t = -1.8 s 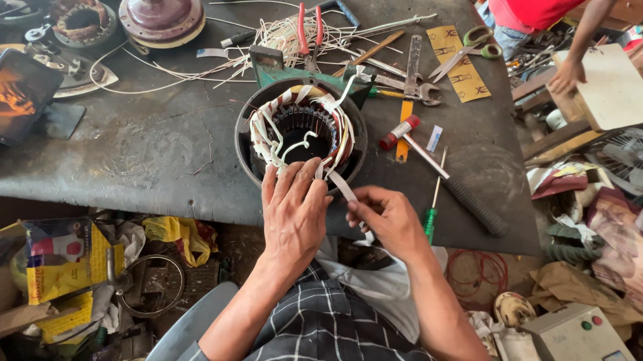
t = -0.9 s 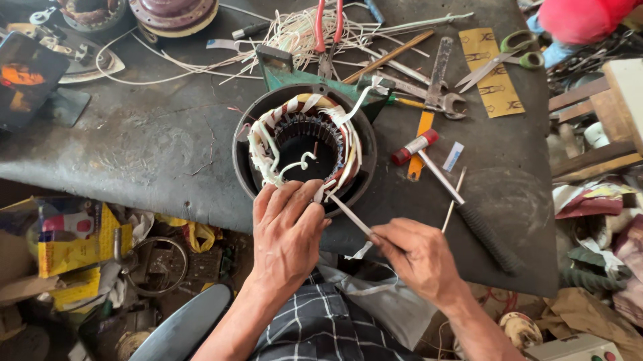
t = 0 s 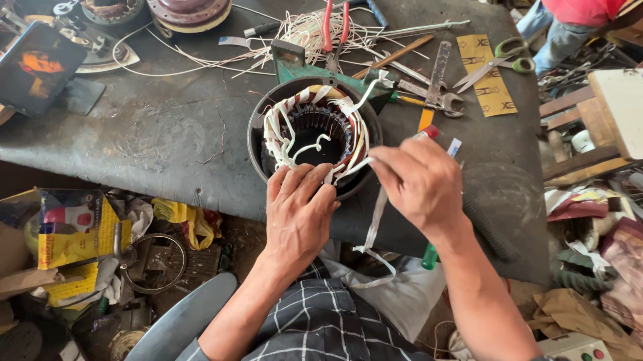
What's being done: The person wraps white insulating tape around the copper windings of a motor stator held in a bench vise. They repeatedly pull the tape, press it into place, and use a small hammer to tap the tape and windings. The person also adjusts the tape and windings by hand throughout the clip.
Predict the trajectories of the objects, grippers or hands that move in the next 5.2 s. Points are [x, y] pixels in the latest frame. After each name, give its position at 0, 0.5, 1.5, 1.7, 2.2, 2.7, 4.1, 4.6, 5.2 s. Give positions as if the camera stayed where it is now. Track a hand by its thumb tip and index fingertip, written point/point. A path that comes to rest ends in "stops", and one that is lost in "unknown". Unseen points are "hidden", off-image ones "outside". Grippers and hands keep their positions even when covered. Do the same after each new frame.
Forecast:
white insulating tape strip: [378, 209] [372, 203] [369, 206] [369, 203] [361, 201] [358, 235] [341, 177] stops
small red-headed hammer: [472, 216] [472, 216] [472, 216] [472, 216] [472, 216] [472, 216] [359, 193] [359, 191] [364, 203]
motor stator in green housing: [314, 137] [314, 131] [313, 133] [311, 129] [305, 125] stops
left hand: [336, 203]/[330, 192] [339, 200]/[331, 190] [329, 171]/[237, 134] [315, 152]/[233, 115] [298, 136]/[222, 84] [353, 192]/[363, 157] [348, 211]/[350, 204] [349, 214]/[355, 206] [346, 219]/[351, 209]
right hand: [371, 159]/[377, 155] [344, 134]/[351, 129] [336, 131]/[341, 131] [335, 130]/[340, 130] [323, 125]/[333, 118] [361, 187]/[366, 181] [399, 209]/[363, 194] [401, 201]/[365, 189] [404, 203]/[370, 190]

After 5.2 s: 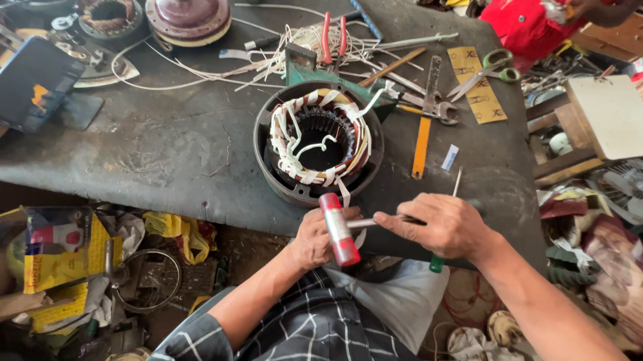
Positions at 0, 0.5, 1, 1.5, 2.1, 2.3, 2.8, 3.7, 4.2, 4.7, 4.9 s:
small red-headed hammer: [374, 222] [382, 188] [369, 172] [385, 203] [376, 220] [373, 213] [431, 172] [455, 193] stops
left hand: [351, 234]/[356, 224] [353, 231]/[361, 220] [350, 234]/[361, 221] [350, 233]/[362, 224] [350, 235]/[357, 225] [351, 239]/[358, 230] [356, 232]/[362, 224] [345, 199]/[343, 173] [350, 193]/[328, 150] [343, 200]/[329, 153] [345, 200]/[327, 154]
right hand: [409, 219]/[377, 207] [398, 219]/[385, 181] [394, 194]/[370, 152] [407, 216]/[382, 188] [406, 227]/[369, 220] [407, 223]/[369, 211] [444, 199]/[432, 176] [350, 205]/[344, 207] [355, 206]/[344, 210] [361, 212]/[350, 217] [366, 205]/[356, 211]

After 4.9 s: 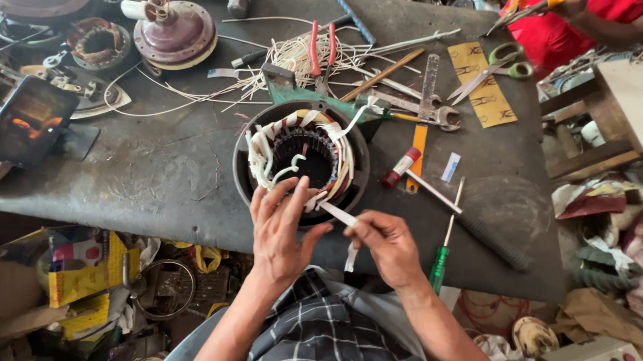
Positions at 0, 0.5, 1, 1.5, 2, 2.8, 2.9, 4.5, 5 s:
white insulating tape strip: [340, 215] [342, 239] [342, 236] [333, 237] [335, 239] [337, 234] [337, 233] [378, 277] [389, 272]
left hand: [330, 223]/[304, 179] [330, 224]/[307, 182] [311, 193]/[225, 163] [274, 178]/[233, 129] [275, 151]/[278, 140] [301, 214]/[260, 182] [319, 201]/[280, 156] [327, 213]/[334, 196] [330, 214]/[334, 197]
right hand: [356, 225]/[347, 231] [321, 174]/[324, 172] [318, 177]/[326, 175] [307, 173]/[319, 174] [308, 167]/[319, 167] [310, 159]/[320, 163] [314, 156]/[322, 162] unknown

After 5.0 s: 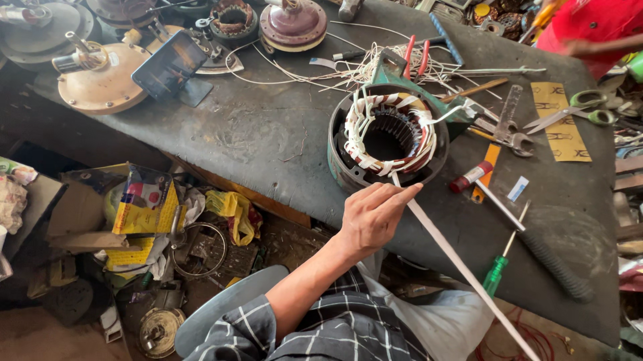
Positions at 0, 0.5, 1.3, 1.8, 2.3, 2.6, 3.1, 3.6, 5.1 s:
white insulating tape strip: [457, 261] [456, 283] [419, 299] [427, 279] [417, 274] [413, 279] [391, 271] [412, 272] [437, 178]
left hand: [405, 199]/[419, 182] [396, 199]/[417, 182] [386, 211]/[399, 192] [389, 208]/[403, 191] [395, 212]/[409, 194] [416, 235]/[410, 201] [404, 221]/[402, 212] [406, 222]/[402, 215] [391, 220]/[396, 205]

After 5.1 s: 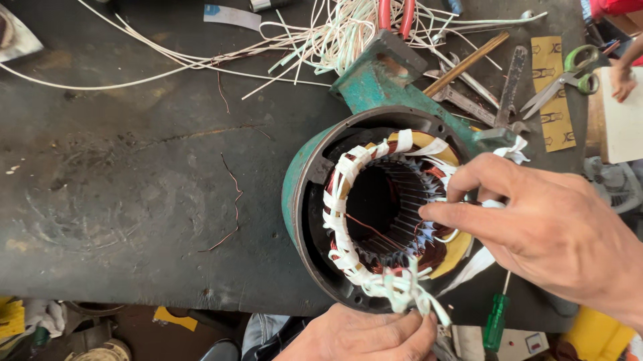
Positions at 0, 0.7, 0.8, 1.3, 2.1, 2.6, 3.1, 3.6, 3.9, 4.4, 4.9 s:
white insulating tape strip: [472, 269] [477, 269] [477, 272] [473, 276] [477, 267] [474, 273] [469, 278] [462, 285] [456, 284] [453, 283] [463, 272]
left hand: [413, 339]/[422, 324] [411, 326]/[424, 319] [412, 327]/[425, 321] [412, 333]/[428, 325] [410, 338]/[429, 328] [406, 339]/[427, 325] [400, 335]/[423, 321] [397, 335]/[421, 320] [403, 336]/[423, 325] [410, 327]/[428, 321] [409, 328]/[424, 319]
right hand: [478, 233]/[434, 210] [489, 244]/[442, 217] [490, 245]/[442, 217] [486, 250]/[444, 226] [475, 238]/[446, 214] [476, 249]/[440, 224] [470, 255]/[436, 228] [469, 272]/[430, 237] [450, 265]/[424, 241] [446, 261]/[420, 245] [451, 247]/[423, 219]

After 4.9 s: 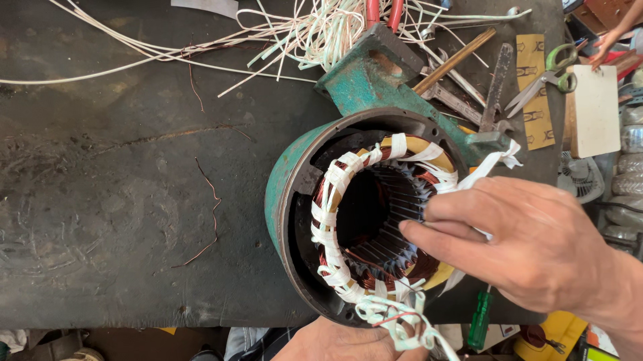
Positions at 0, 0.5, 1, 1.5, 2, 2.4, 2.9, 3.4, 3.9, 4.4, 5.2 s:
white insulating tape strip: [454, 280] [455, 281] [454, 283] [456, 282] [457, 284] [453, 287] [445, 295] [435, 292] [423, 268] [413, 255] [416, 237]
left hand: [399, 336]/[414, 327] [402, 341]/[417, 328] [397, 345]/[414, 327] [393, 345]/[411, 326] [388, 342]/[407, 323] [388, 344]/[408, 327] [393, 344]/[415, 328] [416, 334]/[420, 341] [410, 314]/[432, 321] [419, 296]/[423, 303] [429, 266]/[422, 271]
right hand: [443, 255]/[415, 226] [453, 261]/[423, 236] [455, 264]/[429, 237] [457, 261]/[429, 236] [465, 268]/[435, 239] [461, 264]/[431, 238] [444, 279]/[416, 249] [425, 253]/[414, 248] [389, 231]/[370, 228] [379, 202]/[365, 200] [376, 225]/[361, 205]

